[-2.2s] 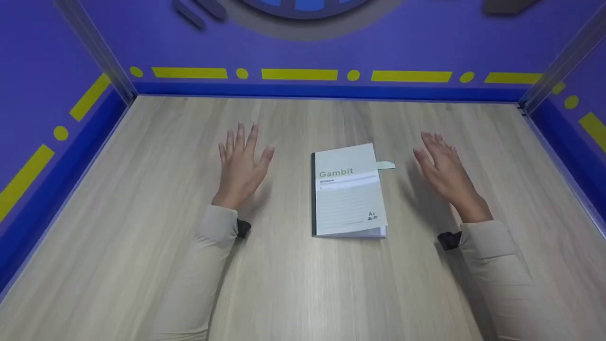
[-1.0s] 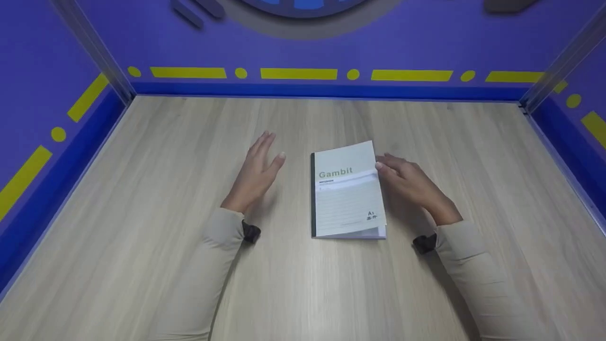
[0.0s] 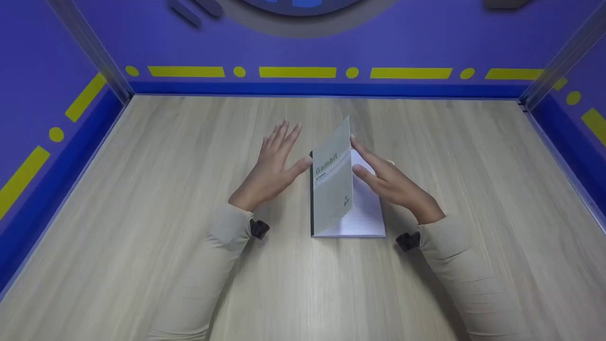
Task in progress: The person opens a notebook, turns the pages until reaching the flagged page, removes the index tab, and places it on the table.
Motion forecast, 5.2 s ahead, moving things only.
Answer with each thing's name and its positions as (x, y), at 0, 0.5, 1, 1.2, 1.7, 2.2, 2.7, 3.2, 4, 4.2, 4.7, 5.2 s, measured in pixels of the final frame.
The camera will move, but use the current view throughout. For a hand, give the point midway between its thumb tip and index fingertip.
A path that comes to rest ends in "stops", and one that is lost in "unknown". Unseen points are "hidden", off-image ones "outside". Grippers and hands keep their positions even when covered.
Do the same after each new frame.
white Gambit notebook: (345, 189) (344, 192) (343, 192) (341, 192) (331, 189) (317, 190) stops
left hand: (309, 145) (323, 146) (325, 151) (320, 152) (303, 160) (286, 173) (277, 189) (282, 195) stops
right hand: (357, 156) (334, 165) (329, 172) (332, 173) (338, 185) (347, 198) (352, 204) (356, 204) unknown

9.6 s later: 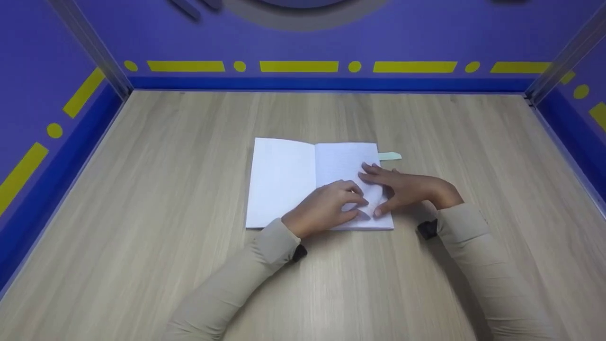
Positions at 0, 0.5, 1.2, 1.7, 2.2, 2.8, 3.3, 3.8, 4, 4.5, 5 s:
left hand: (366, 211) (364, 203) (354, 177) (335, 165) (318, 160) (309, 158) (303, 158) (297, 171) (290, 181) (284, 194) (284, 195)
right hand: (370, 197) (374, 182) (380, 173) (376, 188) (375, 197) unknown

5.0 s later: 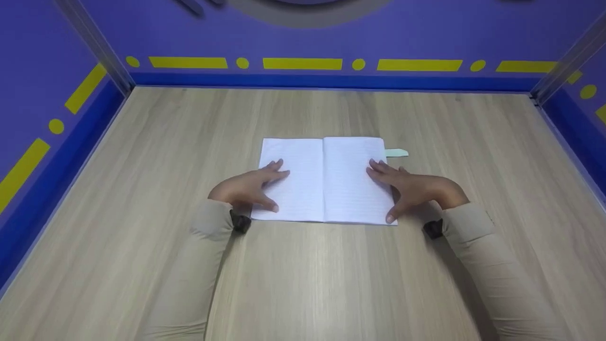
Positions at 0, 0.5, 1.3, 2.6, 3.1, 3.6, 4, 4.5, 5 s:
left hand: (286, 194) (285, 193) (290, 184) (362, 195) (371, 205) (374, 207) (372, 206) (368, 199) (366, 184)

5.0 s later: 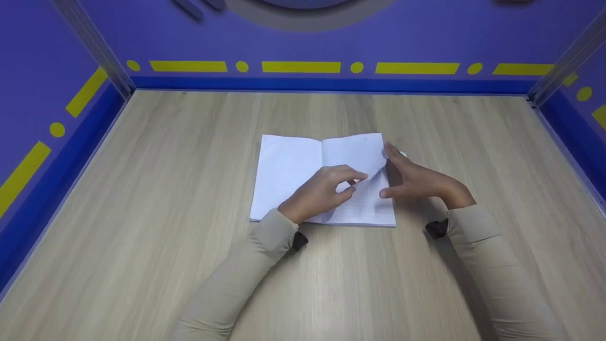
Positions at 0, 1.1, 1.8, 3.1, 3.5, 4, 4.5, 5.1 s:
left hand: (364, 186) (328, 158) (311, 172) (294, 199) stops

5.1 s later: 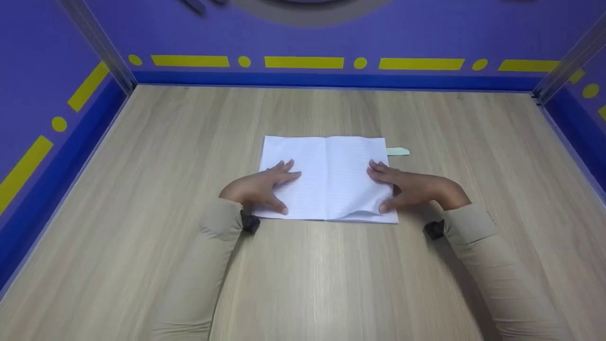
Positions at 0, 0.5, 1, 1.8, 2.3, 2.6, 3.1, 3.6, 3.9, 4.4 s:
left hand: (296, 196) (305, 193) (347, 194) (377, 208) (373, 207) (372, 206) (369, 191) (362, 170) (353, 159) (330, 154)

